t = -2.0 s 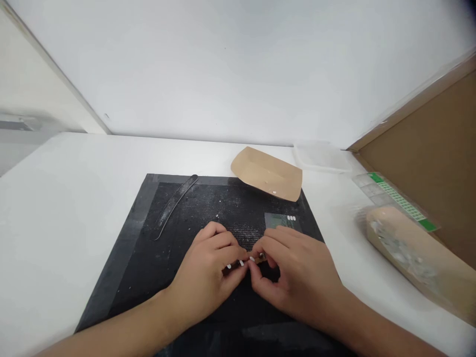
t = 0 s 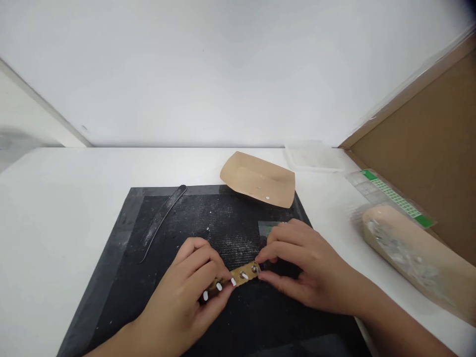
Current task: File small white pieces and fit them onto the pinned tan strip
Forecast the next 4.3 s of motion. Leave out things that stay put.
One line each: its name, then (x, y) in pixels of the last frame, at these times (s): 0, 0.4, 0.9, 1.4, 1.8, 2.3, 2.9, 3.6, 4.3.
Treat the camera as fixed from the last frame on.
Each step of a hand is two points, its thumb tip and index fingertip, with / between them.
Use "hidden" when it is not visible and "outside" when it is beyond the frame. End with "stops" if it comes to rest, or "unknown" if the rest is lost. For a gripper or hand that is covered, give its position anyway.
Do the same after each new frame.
left hand: (227, 277)/(232, 283) (226, 277)/(230, 284) (225, 277)/(230, 285) (226, 277)/(230, 284) (226, 278)/(230, 286) (226, 278)/(229, 286) (209, 264)/(214, 270) (161, 217)/(168, 196) (178, 223)/(178, 211)
right hand: (264, 272)/(262, 265) (263, 270)/(268, 276) (263, 271)/(263, 280) (262, 269)/(260, 272) (263, 269)/(262, 277) (260, 271)/(260, 274) (273, 258)/(271, 252) (352, 183)/(358, 188) (326, 195)/(320, 200)

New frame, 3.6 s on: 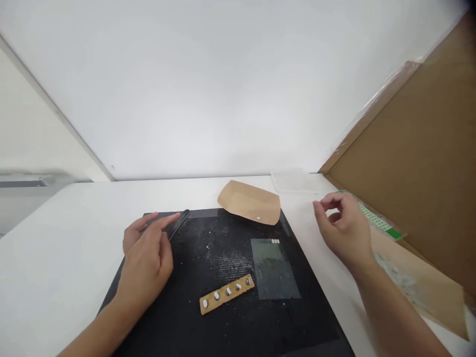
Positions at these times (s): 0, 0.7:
left hand: (169, 234)/(175, 217) (182, 240)/(181, 230)
right hand: (314, 201)/(320, 205) (295, 211)/(294, 216)

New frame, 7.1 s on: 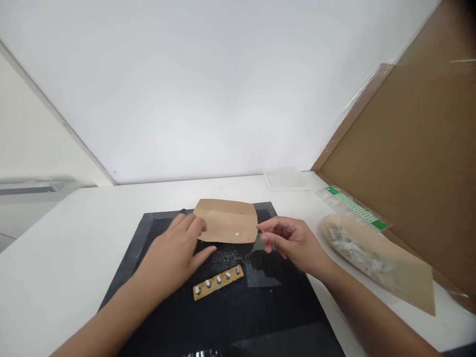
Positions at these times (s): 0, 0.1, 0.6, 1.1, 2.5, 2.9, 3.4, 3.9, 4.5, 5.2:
black curved nail file: (169, 228) (169, 228) (169, 228) (166, 231) (206, 221) (206, 218) (207, 220) (208, 221) (205, 218) (205, 219)
small translucent white nail tip: (257, 227) (257, 227) (255, 232) (258, 235) (224, 217) (225, 216) (226, 217) (228, 218) (225, 216) (223, 217)
left hand: (209, 241)/(202, 235) (192, 234)/(180, 233) (163, 252)/(152, 251) (155, 244)/(146, 247) (211, 229)/(217, 241) (212, 231)/(217, 241) (212, 234)/(217, 248) (214, 235)/(216, 251) (211, 232)/(206, 256) (210, 233)/(211, 248)
right hand: (260, 235)/(258, 229) (261, 233)/(256, 228) (262, 233)/(256, 237) (264, 232)/(267, 243) (227, 218)/(232, 220) (230, 219)/(226, 221) (229, 219)/(230, 220) (230, 218)/(234, 225) (227, 214)/(233, 224) (224, 215)/(230, 226)

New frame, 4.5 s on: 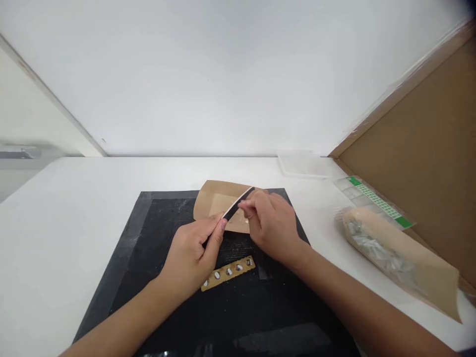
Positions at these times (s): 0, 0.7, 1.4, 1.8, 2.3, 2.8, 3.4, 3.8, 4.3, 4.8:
small translucent white nail tip: (239, 204) (237, 205) (236, 203) (229, 216) (250, 198) (252, 197) (246, 199) (239, 205) (241, 201) (240, 207)
left hand: (223, 222)/(217, 250) (222, 223)/(223, 240) (223, 223)/(222, 241) (220, 224)/(223, 237) (220, 224)/(229, 213) (223, 225)/(230, 231) (224, 224)/(223, 245) (224, 222)/(218, 247) (224, 222)/(218, 245) (223, 225)/(230, 224)
right hand: (242, 202)/(248, 214) (239, 203)/(245, 215) (238, 203)/(245, 216) (236, 206)/(242, 220) (250, 198)/(253, 204) (253, 200)/(255, 204) (248, 202)/(252, 210) (241, 206)/(245, 217) (241, 207)/(246, 218) (242, 209)/(245, 214)

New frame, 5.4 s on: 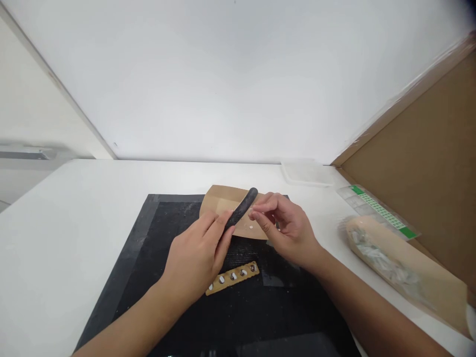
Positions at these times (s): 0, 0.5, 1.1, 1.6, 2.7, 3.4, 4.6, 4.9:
small translucent white nail tip: (251, 211) (246, 218) (244, 219) (242, 219) (241, 214) (238, 220) (246, 214) (248, 213)
left hand: (230, 230)/(234, 213) (232, 230)/(238, 225) (231, 228)/(240, 220) (231, 230)/(239, 224) (227, 227)/(234, 219) (227, 227)/(238, 221) (230, 227)/(238, 219) (227, 223)/(231, 220)
right hand: (255, 214)/(257, 216) (252, 221)/(253, 225) (249, 219)/(246, 220) (248, 220)/(251, 226) (244, 216)/(248, 227) (244, 214)/(247, 222) (250, 215)/(250, 218) (252, 214)/(253, 220)

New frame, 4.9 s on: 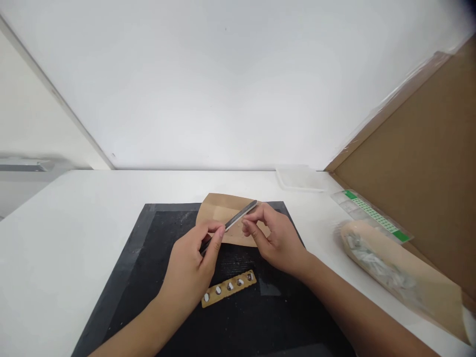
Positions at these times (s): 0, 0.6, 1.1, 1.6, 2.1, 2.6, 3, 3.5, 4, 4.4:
small translucent white nail tip: (243, 220) (240, 217) (239, 217) (240, 216) (246, 213) (252, 210) (243, 214) (240, 218) (239, 218) (233, 226)
left hand: (222, 231)/(227, 228) (224, 234)/(234, 227) (224, 234)/(230, 245) (224, 234)/(223, 257) (225, 240)/(235, 220) (233, 244)/(241, 226) (230, 239)/(240, 221) (226, 237)/(239, 220) (224, 236)/(237, 221) (222, 235)/(233, 221)
right hand: (247, 222)/(248, 227) (243, 220)/(245, 227) (242, 218)/(245, 227) (242, 218)/(246, 226) (249, 213)/(251, 220) (257, 212)/(257, 218) (247, 218)/(248, 228) (243, 220)/(247, 233) stops

